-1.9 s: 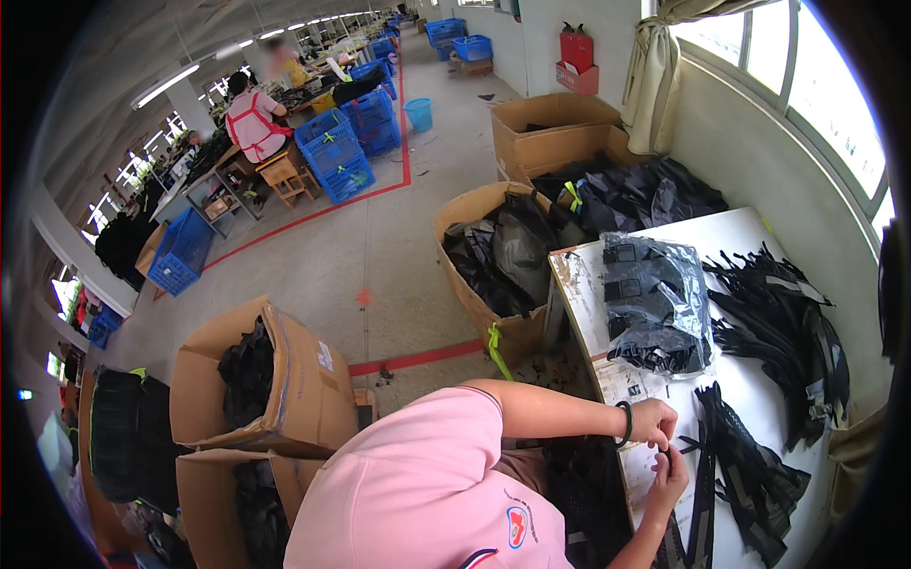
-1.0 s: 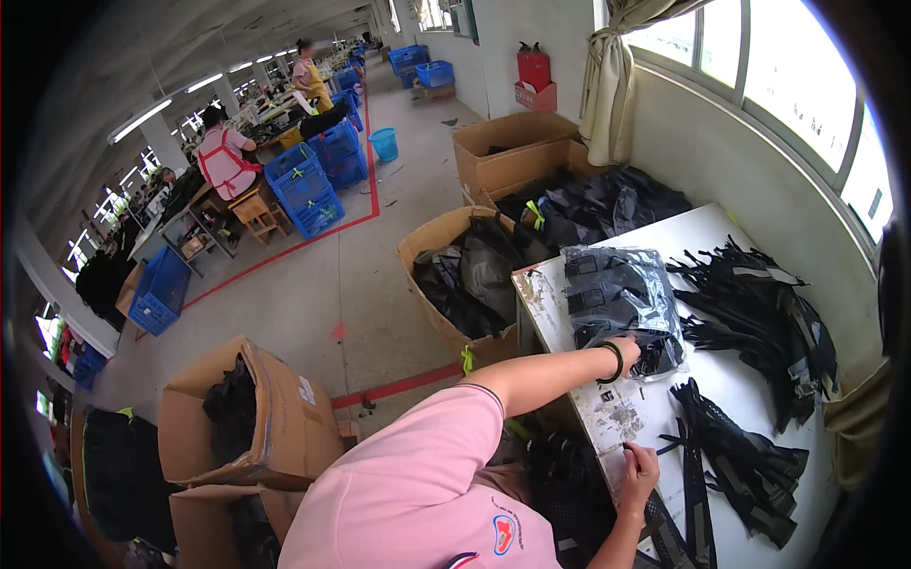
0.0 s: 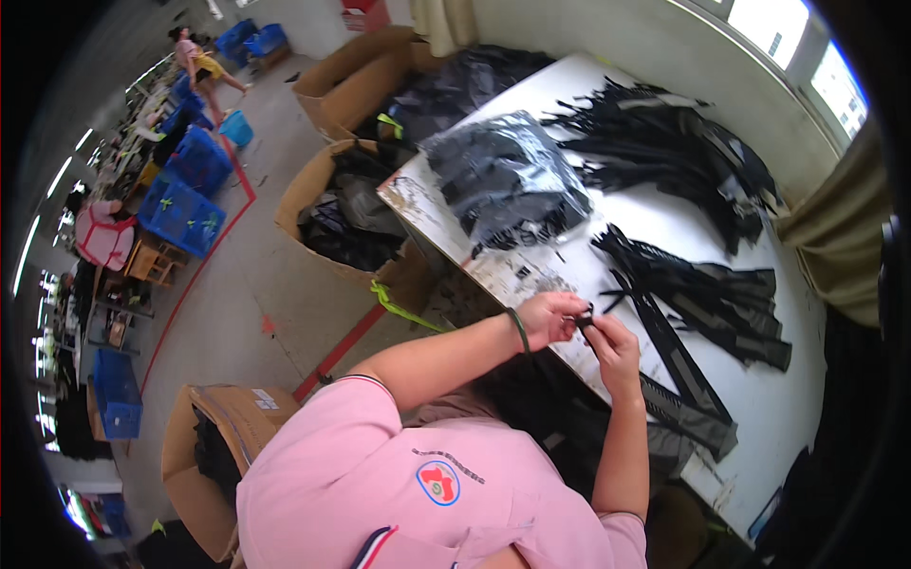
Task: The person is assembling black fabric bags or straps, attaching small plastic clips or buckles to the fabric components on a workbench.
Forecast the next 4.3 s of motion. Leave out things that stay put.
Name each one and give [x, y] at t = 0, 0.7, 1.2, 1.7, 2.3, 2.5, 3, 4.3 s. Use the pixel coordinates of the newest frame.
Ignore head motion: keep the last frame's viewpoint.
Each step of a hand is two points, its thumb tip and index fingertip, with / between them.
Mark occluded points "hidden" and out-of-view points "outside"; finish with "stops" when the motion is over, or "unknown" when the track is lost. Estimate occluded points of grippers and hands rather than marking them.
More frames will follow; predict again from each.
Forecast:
black and gray mesh strap: [673, 410] [676, 414] [679, 415] [679, 413] [679, 425] [678, 417] [689, 424] [683, 401]
small black plastic buckle: [585, 313] [588, 329] [591, 337] [594, 335] [608, 343] [610, 339] [639, 348] [617, 340]
left hand: [582, 304]/[583, 308] [584, 317]/[584, 322] [589, 324]/[585, 329] [592, 319]/[589, 325] [618, 325]/[608, 329] [620, 322]/[610, 323] [626, 357]/[625, 347] [609, 347]/[614, 331]
right hand: [589, 331]/[587, 326] [594, 342]/[593, 336] [595, 353]/[593, 348] [604, 347]/[604, 345] [614, 350]/[618, 345] [616, 343]/[620, 341] [631, 350]/[647, 356] [615, 355]/[633, 341]

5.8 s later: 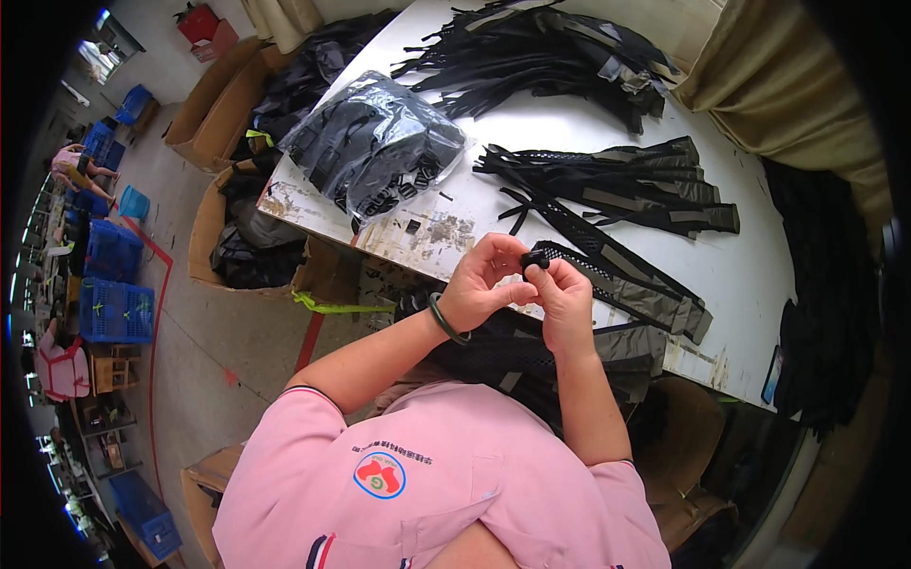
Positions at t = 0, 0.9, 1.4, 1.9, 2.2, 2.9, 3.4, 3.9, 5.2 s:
black and gray mesh strap: [629, 297] [630, 296] [630, 296] [627, 296] [627, 295] [578, 317] [530, 342] [530, 342] hidden
black and gray mesh strap: [611, 257] [611, 257] [611, 257] [611, 257] [611, 257] [611, 257] [611, 257] [620, 283] [608, 294]
small black plastic buckle: [535, 260] [544, 271] [546, 269] [531, 267] [532, 274] [481, 276] hidden hidden hidden
left hand: [527, 289]/[525, 256] [537, 307]/[536, 267] [539, 304]/[538, 265] [527, 284]/[523, 262] [525, 299]/[525, 272] [480, 295]/[474, 275] [422, 293]/[404, 293] [509, 251]/[521, 235] [411, 196]/[403, 186]
right hand: [535, 266]/[533, 274] [542, 271]/[537, 275] [558, 277]/[576, 277] [543, 275]/[550, 275] [552, 271]/[553, 270] [556, 286]/[559, 283] [579, 302]/[583, 301] [541, 253]/[546, 246] [481, 258]/[479, 252]

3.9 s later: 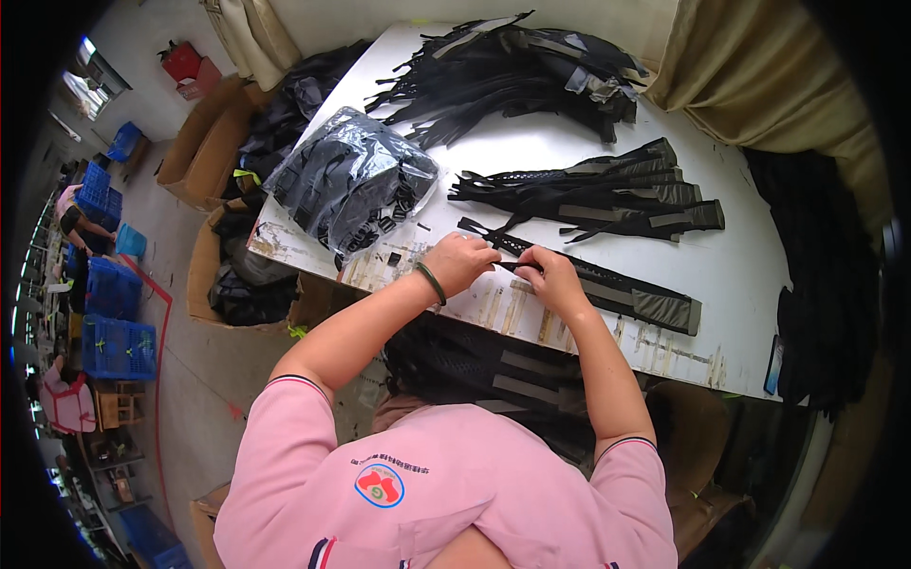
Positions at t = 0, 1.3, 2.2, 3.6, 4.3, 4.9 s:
black and gray mesh strap: [604, 294] [591, 307] [595, 315] [603, 321] stops
small black plastic buckle: hidden [393, 221] [466, 281] [477, 287] [490, 281] [497, 289]
left hand: [490, 273]/[501, 256] [393, 227]/[385, 217] [457, 266]/[471, 269] [473, 271]/[481, 274] [487, 269]/[486, 270] [496, 303]/[494, 292]
right hand: [522, 273]/[526, 265] [464, 282]/[461, 277] [476, 289]/[471, 290] [487, 297]/[484, 286] [494, 294]/[499, 285] [495, 296]/[516, 289]

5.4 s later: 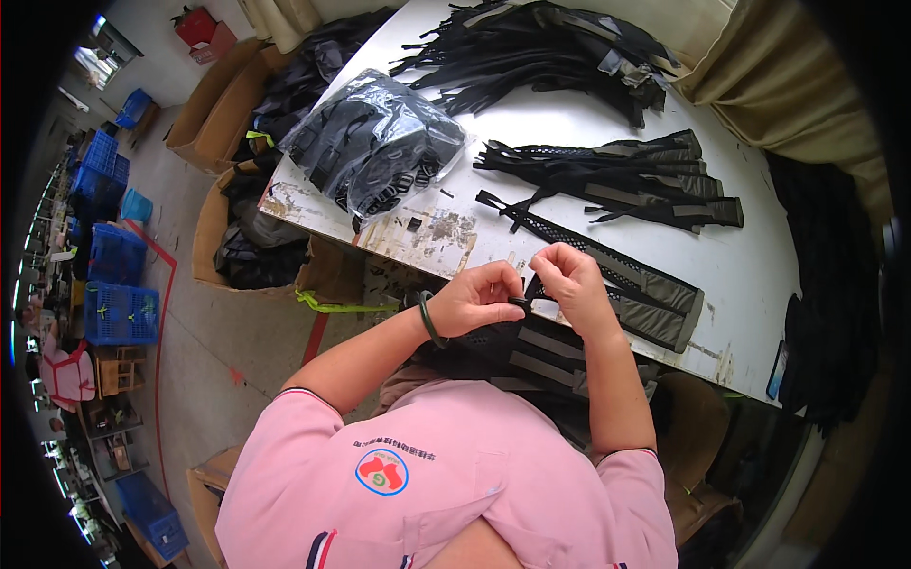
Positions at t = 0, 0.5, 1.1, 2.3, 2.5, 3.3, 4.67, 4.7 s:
black and gray mesh strap: [625, 310] [619, 338] [529, 341] hidden hidden hidden hidden hidden
black and gray mesh strap: [605, 259] [605, 259] [591, 290] [610, 301] [617, 301] [615, 302] [632, 309] [632, 311]
small black plastic buckle: [522, 303] [505, 295] hidden hidden hidden hidden hidden hidden
small black plastic buckle: hidden hidden hidden hidden hidden [488, 251] [512, 251] [512, 252]
left hand: [511, 312]/[514, 297] [503, 324]/[501, 299] [420, 280]/[412, 270] [485, 250]/[483, 251] [440, 187]/[431, 184] [477, 245]/[487, 233] [501, 251]/[507, 248] [503, 251]/[507, 249]
right hand: [542, 258]/[539, 265] [513, 282]/[511, 289] [579, 315]/[604, 277] [489, 260]/[490, 251] [492, 260]/[493, 256] [503, 256]/[498, 258] [515, 275]/[512, 269] [517, 274]/[515, 269]

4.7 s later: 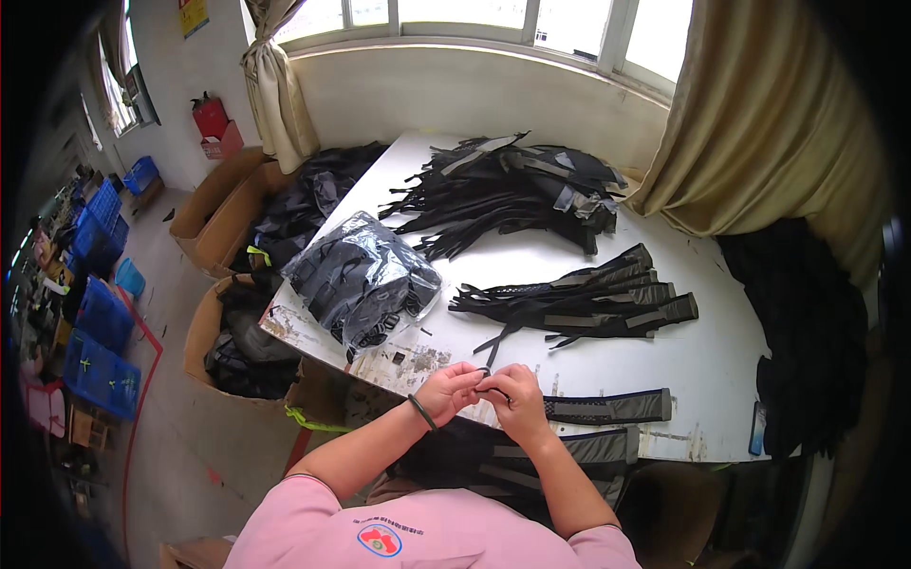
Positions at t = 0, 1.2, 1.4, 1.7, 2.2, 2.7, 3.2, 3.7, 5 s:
black and gray mesh strap: [592, 410] [603, 403] [606, 403] [611, 405] [569, 428] [501, 444] [510, 449] [510, 449] hidden
black and gray mesh strap: hidden hidden hidden hidden hidden hidden hidden [627, 385] [576, 410]
bunch of black and gray mesh straps: [584, 303] [584, 303] [584, 303] [584, 303] [584, 303] [584, 303] [585, 301] [596, 327] [567, 326]
small black plastic buckle: [484, 373] [512, 380] [512, 378] [511, 390] [465, 400] hidden hidden hidden hidden
left hand: [477, 372]/[480, 370] [517, 404]/[509, 381] [516, 396]/[510, 375] [516, 404]/[512, 395] [469, 405]/[462, 402] [419, 407]/[405, 397] [523, 333]/[524, 289] [538, 363]/[555, 331] [480, 390]/[481, 389]
right hand: [489, 390]/[487, 386] [515, 380]/[532, 379] [527, 367]/[531, 366] [522, 373]/[521, 380] [560, 415]/[565, 412] [554, 430]/[557, 421] [583, 330]/[600, 304] [580, 385]/[590, 361] [505, 382]/[505, 376]

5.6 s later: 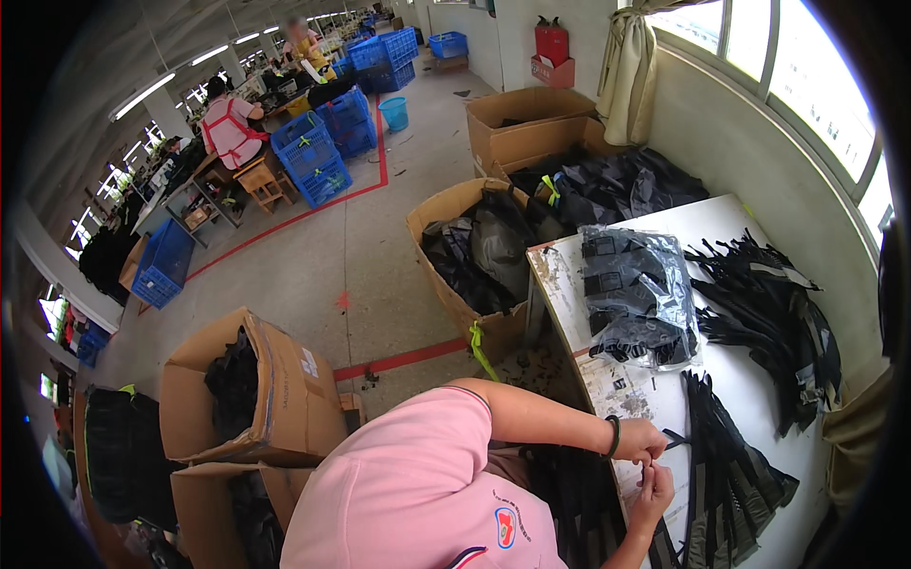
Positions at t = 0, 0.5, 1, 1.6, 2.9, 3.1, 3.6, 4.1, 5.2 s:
black and gray mesh strap: [662, 543] [667, 551] [662, 557] [667, 562] [662, 559] [661, 558] [667, 558] [667, 560] [659, 566]
small black plastic buckle: hidden hidden hidden [664, 376] [667, 458] [671, 459] [668, 459] [665, 466] [657, 479]
left hand: [647, 464]/[651, 460] [649, 468]/[650, 460] [657, 359]/[667, 348] [664, 373]/[665, 372] [653, 456]/[662, 454] [656, 459]/[665, 456] [651, 454]/[663, 453] [668, 457]/[664, 459] [648, 498]/[661, 484]
right hand: [651, 469]/[649, 467] [652, 467]/[650, 465] [651, 469]/[652, 467] [655, 463]/[652, 459] [669, 467]/[664, 462] [671, 466]/[666, 460] [667, 470]/[670, 463] [658, 479]/[665, 473] [678, 481]/[679, 476]

